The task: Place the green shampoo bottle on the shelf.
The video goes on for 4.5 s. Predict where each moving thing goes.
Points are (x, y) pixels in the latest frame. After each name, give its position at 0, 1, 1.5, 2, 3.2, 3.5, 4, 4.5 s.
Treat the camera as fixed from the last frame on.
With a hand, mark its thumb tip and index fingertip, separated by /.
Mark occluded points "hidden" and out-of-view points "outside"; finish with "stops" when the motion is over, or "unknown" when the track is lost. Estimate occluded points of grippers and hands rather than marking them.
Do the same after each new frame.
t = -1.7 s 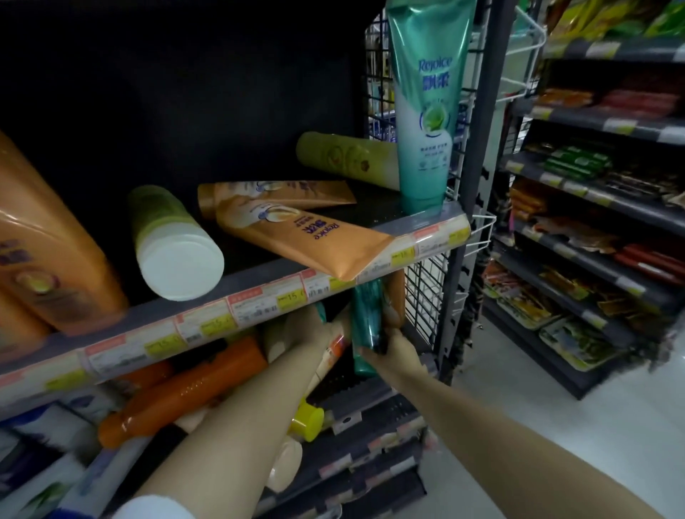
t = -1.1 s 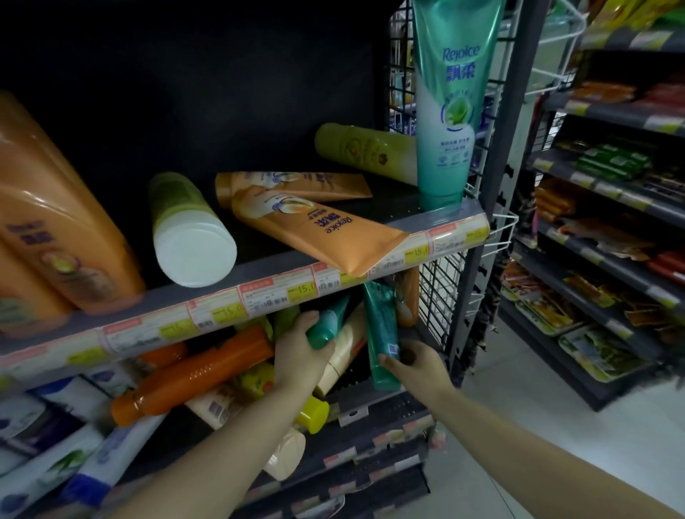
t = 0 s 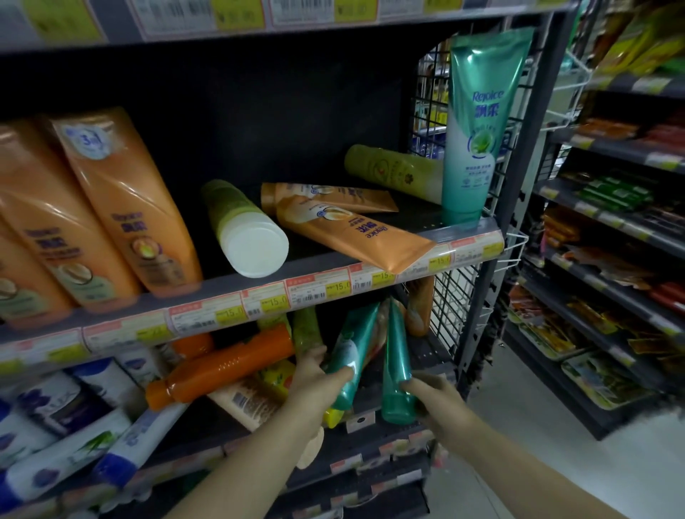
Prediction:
green Rejoice tube: (397, 364) (542, 357) (562, 227) (497, 174) (483, 135) (440, 140) (426, 150) (424, 148)
green Rejoice tube: (352, 351) (437, 396) (455, 240) (416, 171) (390, 145) (368, 149) (363, 151) (360, 151)
left hand: (351, 370)/(326, 343) (440, 415)/(434, 364) (465, 283)/(433, 213) (440, 193)/(390, 151) (410, 182)/(377, 132) (385, 190)/(354, 136) (379, 187)/(351, 138) (383, 190)/(346, 151)
right hand: (398, 385)/(400, 379) (515, 408)/(498, 366) (547, 263)/(527, 235) (489, 210)/(494, 183) (467, 171)/(470, 149) (429, 175)/(450, 153) (421, 179)/(432, 164) (407, 183)/(442, 156)

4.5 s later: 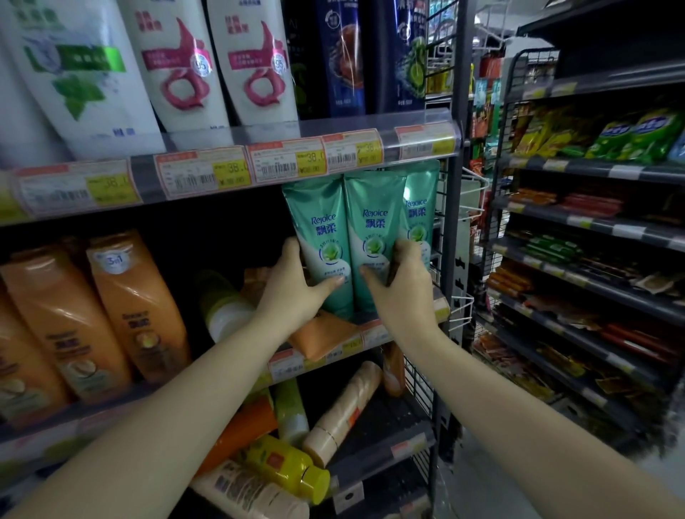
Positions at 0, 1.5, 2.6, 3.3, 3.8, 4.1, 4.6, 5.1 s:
green Rejoice tube: (374, 241) (379, 239) (391, 238) (388, 238) stops
green Rejoice tube: (324, 246) (332, 245) (344, 243) (340, 242) (341, 244) (338, 244) stops
orange Rejoice tube: (315, 331) (315, 331) (315, 331) (315, 331) (315, 331) (315, 331) (315, 331) (294, 320)
left hand: (344, 275)/(314, 245) (350, 270)/(318, 237) (374, 260)/(329, 236) (373, 261)/(329, 236) (371, 259)/(330, 236) (364, 258)/(330, 233) (354, 273)/(308, 230) (284, 271)/(271, 241)
right hand: (363, 268)/(388, 245) (373, 267)/(402, 240) (412, 266)/(430, 237) (410, 277)/(424, 241) (368, 273)/(402, 245) (378, 268)/(408, 235) (376, 278)/(407, 244) (314, 346)/(320, 310)

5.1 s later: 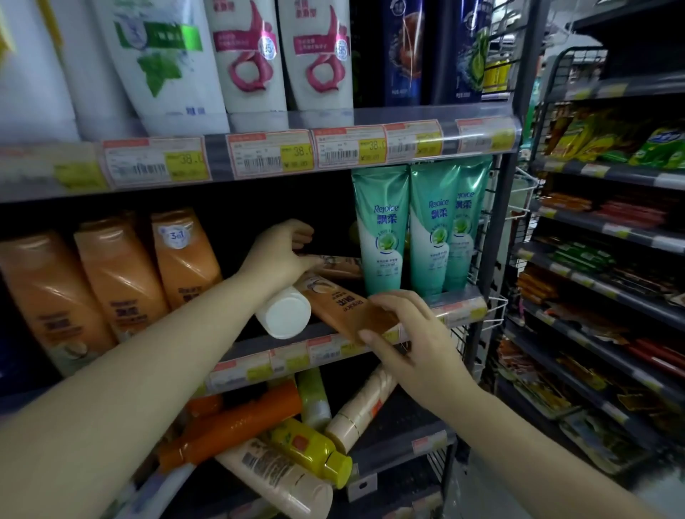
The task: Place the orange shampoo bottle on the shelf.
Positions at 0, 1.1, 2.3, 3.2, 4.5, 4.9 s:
orange Rejoice tube: (341, 306) (334, 304) (335, 305) (332, 304) (363, 322) (340, 321)
orange Rejoice tube: (333, 265) (331, 262) (334, 257) (320, 241) (254, 315) (248, 309)
left hand: (325, 259)/(313, 228) (306, 253)/(277, 254) (320, 260)/(310, 247) (314, 234)/(300, 219) (290, 367)/(256, 302) (294, 355)/(252, 293)
right hand: (361, 333)/(365, 298) (365, 336)/(366, 311) (371, 332)/(365, 309) (377, 335)/(365, 314) (366, 354)/(393, 307) (293, 370)/(375, 303)

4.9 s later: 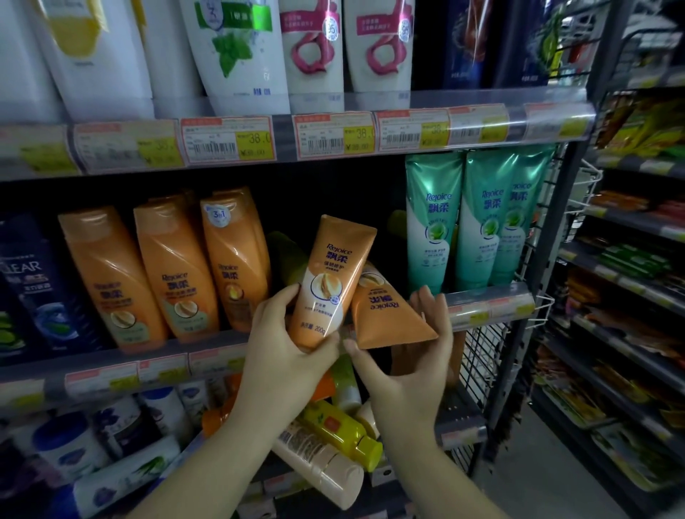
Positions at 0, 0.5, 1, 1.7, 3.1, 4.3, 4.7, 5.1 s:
orange Rejoice tube: (382, 308) (431, 272) (435, 282) (497, 382) (464, 374) stops
orange Rejoice tube: (331, 282) (328, 282) (334, 285) (416, 377) (425, 379) stops
beige bottle with orange label: (368, 415) (368, 415) (368, 415) (368, 415) (368, 415) (368, 415) (368, 415) (406, 400)
left hand: (342, 337)/(304, 274) (337, 335)/(300, 274) (340, 308)/(310, 262) (416, 412)/(397, 369) (427, 392)/(411, 374) (430, 392)/(414, 377) (407, 394)/(390, 367) (390, 415)/(372, 384)
right hand: (345, 350)/(424, 291) (511, 250)/(471, 242) (448, 290)/(457, 286) (502, 349)/(494, 336) (473, 359)/(469, 355) (464, 370)/(463, 371) (468, 385)/(471, 382) (463, 406)/(470, 398)

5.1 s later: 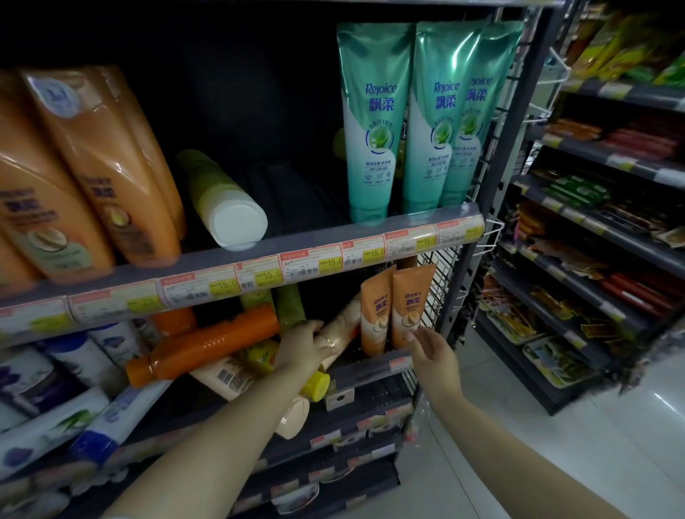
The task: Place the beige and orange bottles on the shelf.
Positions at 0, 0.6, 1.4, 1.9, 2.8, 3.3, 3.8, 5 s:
beige bottle with orange label: (338, 332) (332, 319) (321, 303) (328, 326) (345, 343) (353, 327) (337, 315) (320, 303)
left hand: (338, 348)/(321, 319) (340, 348)/(331, 328) (320, 299)/(300, 288) (328, 313)/(308, 283) (341, 295)/(317, 272) (354, 319)/(323, 280) (344, 313)/(319, 295) (325, 352)/(317, 326)
right hand: (409, 334)/(418, 325) (398, 315)/(408, 310) (401, 317)/(409, 315) (403, 318)/(411, 317) stops

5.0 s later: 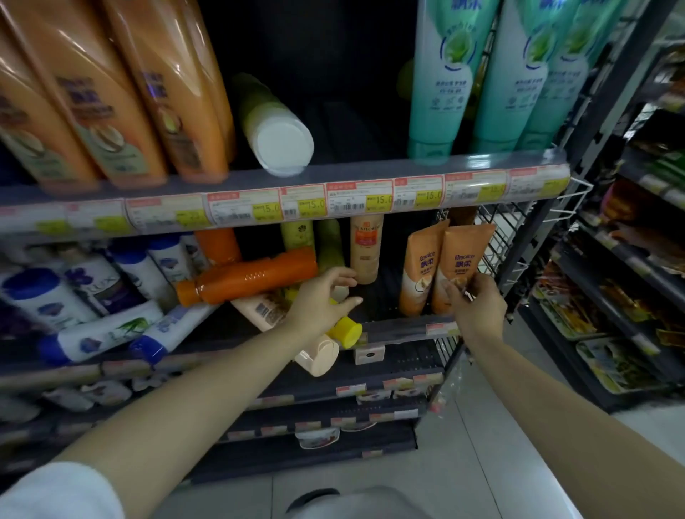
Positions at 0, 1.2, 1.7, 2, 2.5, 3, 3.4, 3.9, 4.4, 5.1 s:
beige bottle with orange label: (284, 331) (286, 287) (315, 280) (301, 277) (285, 286) (293, 280) (352, 267) (397, 269) (368, 264) (364, 264)
left hand: (362, 301)/(355, 275) (293, 283)/(295, 251) (342, 299)/(318, 249) (327, 286)/(303, 240) (303, 285)/(285, 242) (306, 310)/(282, 262) (354, 301)/(345, 245) (406, 302)/(392, 252) (384, 283)/(366, 250) (380, 278)/(354, 241)

